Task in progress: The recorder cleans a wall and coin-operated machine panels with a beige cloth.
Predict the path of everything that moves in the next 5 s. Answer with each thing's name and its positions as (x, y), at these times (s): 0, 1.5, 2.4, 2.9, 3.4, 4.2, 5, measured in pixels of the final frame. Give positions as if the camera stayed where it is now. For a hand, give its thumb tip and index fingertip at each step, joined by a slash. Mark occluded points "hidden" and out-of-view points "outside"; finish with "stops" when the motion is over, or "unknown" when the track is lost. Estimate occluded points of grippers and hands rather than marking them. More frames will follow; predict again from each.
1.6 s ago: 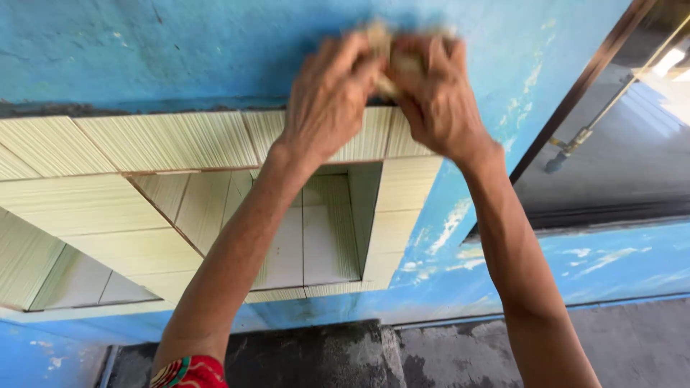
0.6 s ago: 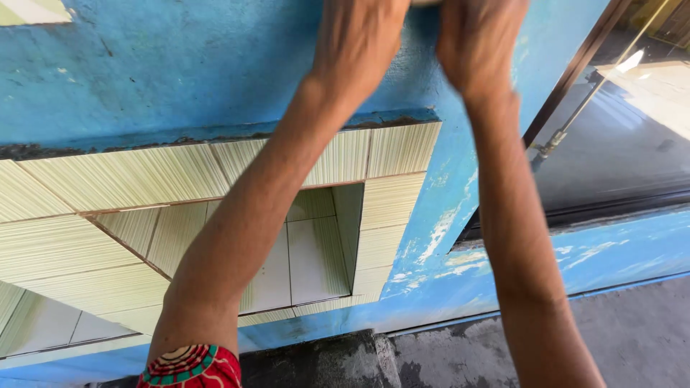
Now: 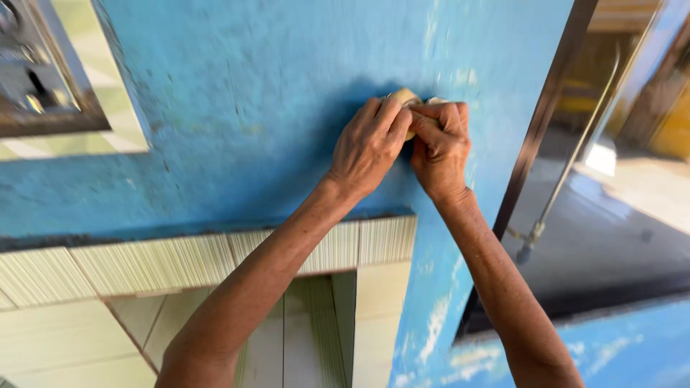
beige cloth: (411, 110) (306, 170) (230, 175) (217, 93) (208, 212) (191, 211) (188, 217)
left hand: (401, 125)/(402, 118) (285, 205)/(290, 158) (221, 202)/(213, 163) (216, 122)/(205, 90) (191, 230)/(190, 193) (186, 227)/(177, 196) (171, 234)/(168, 206)
right hand: (416, 129)/(403, 114) (329, 185)/(301, 167) (253, 194)/(222, 174) (234, 115)/(213, 101) (224, 216)/(193, 204) (215, 219)/(186, 205) (202, 220)/(175, 213)

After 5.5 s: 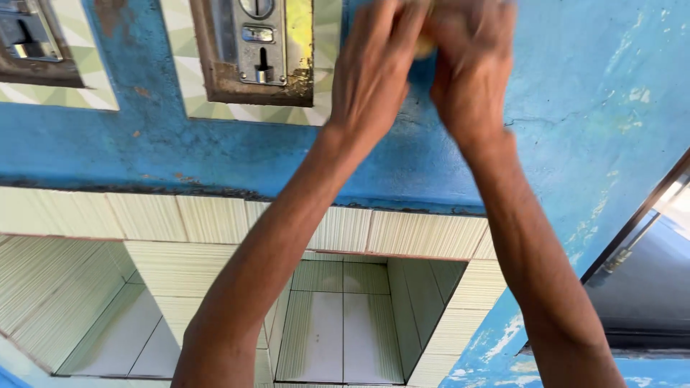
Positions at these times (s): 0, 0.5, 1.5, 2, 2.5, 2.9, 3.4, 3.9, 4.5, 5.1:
beige cloth: (425, 32) (430, 134) (457, 80) (496, 105) outside (507, 174) outside (623, 138) outside (660, 192)
left hand: (391, 65)/outside (403, 161)/(419, 125) (421, 123)/(448, 69) (448, 130)/(483, 93) outside (469, 192)/(496, 163) outside (565, 161)/(611, 127) outside (636, 202)/(648, 183)
right hand: (446, 48)/(419, 30) (436, 152)/(424, 136) (469, 102)/(455, 78) (511, 131)/(485, 106) outside (523, 200)/(505, 174) outside (625, 166)/(620, 141) outside (657, 211)/(652, 195)

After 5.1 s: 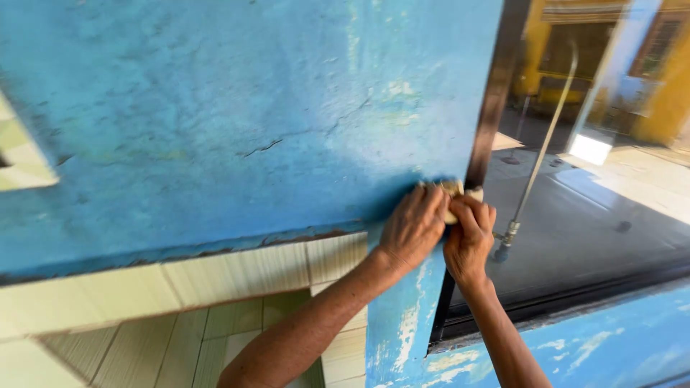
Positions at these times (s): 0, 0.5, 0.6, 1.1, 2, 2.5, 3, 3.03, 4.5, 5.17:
beige cloth: (455, 199) (328, 159) (231, 108) (17, 38) (68, 164) (64, 247) (41, 213) (42, 211) (47, 219) outside
left hand: (438, 212)/(441, 193) (317, 181)/(319, 151) (226, 134)/(217, 95) (45, 78)/(10, 38) (76, 188)/(46, 159) (61, 265)/(37, 234) (39, 234)/(12, 204) (39, 232)/(14, 204) (47, 241)/(27, 213) outside
right hand: (460, 217)/(449, 203) (354, 185)/(328, 166) (270, 134)/(233, 116) (24, 69)/outside (92, 186)/(53, 169) (83, 255)/(43, 243) (76, 228)/(31, 214) (76, 227)/(32, 213) (60, 234)/(47, 225) outside

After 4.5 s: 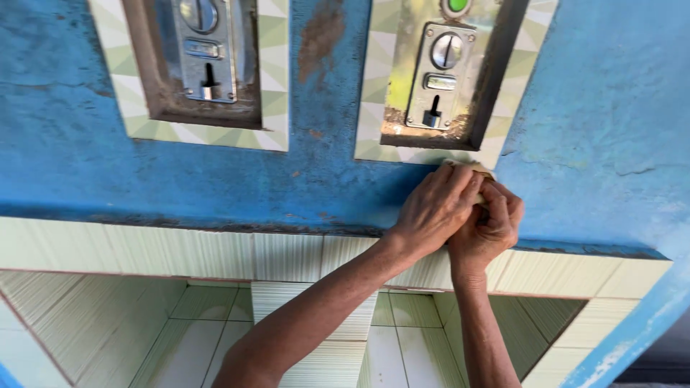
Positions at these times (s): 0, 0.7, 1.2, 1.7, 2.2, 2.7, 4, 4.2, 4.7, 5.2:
beige cloth: (478, 179) (348, 130) (355, 206) (408, 151) (408, 180) (406, 211) (308, 134) (317, 127) outside (314, 60)
left hand: (464, 198)/(470, 171) (326, 153)/(342, 120) (333, 224)/(341, 193) (381, 183)/(394, 152) (386, 200)/(400, 172) (383, 231)/(400, 206) (304, 165)/(313, 136) (311, 157)/(318, 130) (333, 0)/outside (315, 102)/(323, 66)
right hand: (469, 193)/(476, 184) (370, 158)/(348, 133) (365, 221)/(351, 201) (414, 176)/(399, 159) (423, 199)/(408, 180) (417, 234)/(415, 205) (317, 147)/(310, 116) (318, 145)/(319, 116) outside (318, 66)/(319, 46)

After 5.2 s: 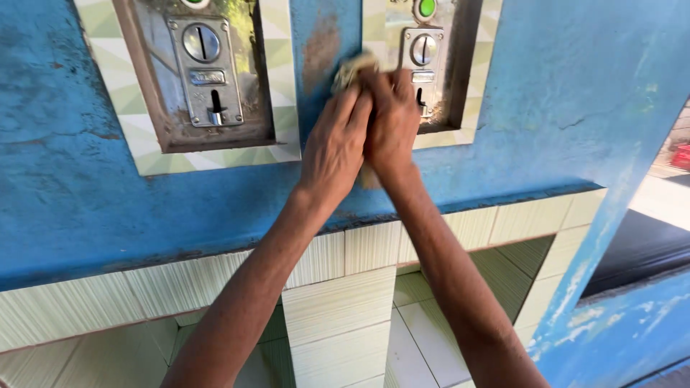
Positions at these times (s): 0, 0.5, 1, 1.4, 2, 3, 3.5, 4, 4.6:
beige cloth: (358, 86) (410, 176) (487, 128) (536, 51) outside outside outside (401, 35) (397, 175)
left hand: (359, 127)/(370, 91) (395, 195)/(411, 175) (481, 141)/(489, 132) (532, 45)/(544, 35) unknown
right hand: (363, 91)/(363, 73) (416, 187)/(413, 159) (488, 136)/(490, 111) (539, 40)/(542, 22) outside outside outside (406, 39)/outside (405, 184)/(396, 160)

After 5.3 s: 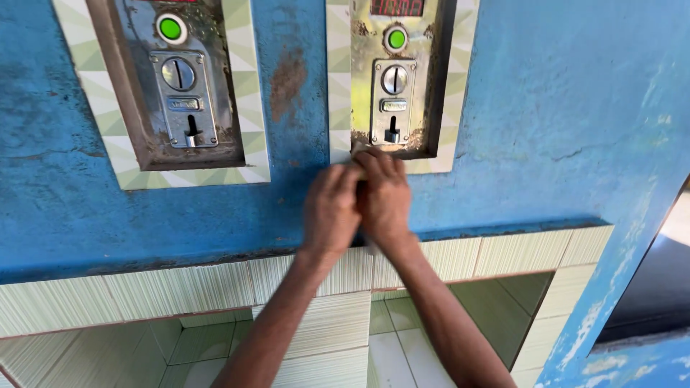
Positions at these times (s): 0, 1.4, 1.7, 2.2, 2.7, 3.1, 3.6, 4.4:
beige cloth: (360, 167) (433, 262) (446, 274) (497, 203) (488, 87) (461, 14) (485, 55) (456, 71)
left hand: (356, 196)/(363, 171) (402, 220)/(399, 213) (365, 192)/(373, 194) (493, 258)/(470, 216) (486, 188)/(475, 147) (486, 131)/(473, 79) (483, 144)/(469, 95) (476, 186)/(475, 140)
right hand: (365, 176)/(365, 154) (451, 239)/(440, 238) (500, 233)/(488, 244) (490, 200)/(499, 180) (470, 114)/(468, 85) (473, 21)/(461, 8) (459, 50)/(451, 35) (447, 91)/(430, 77)

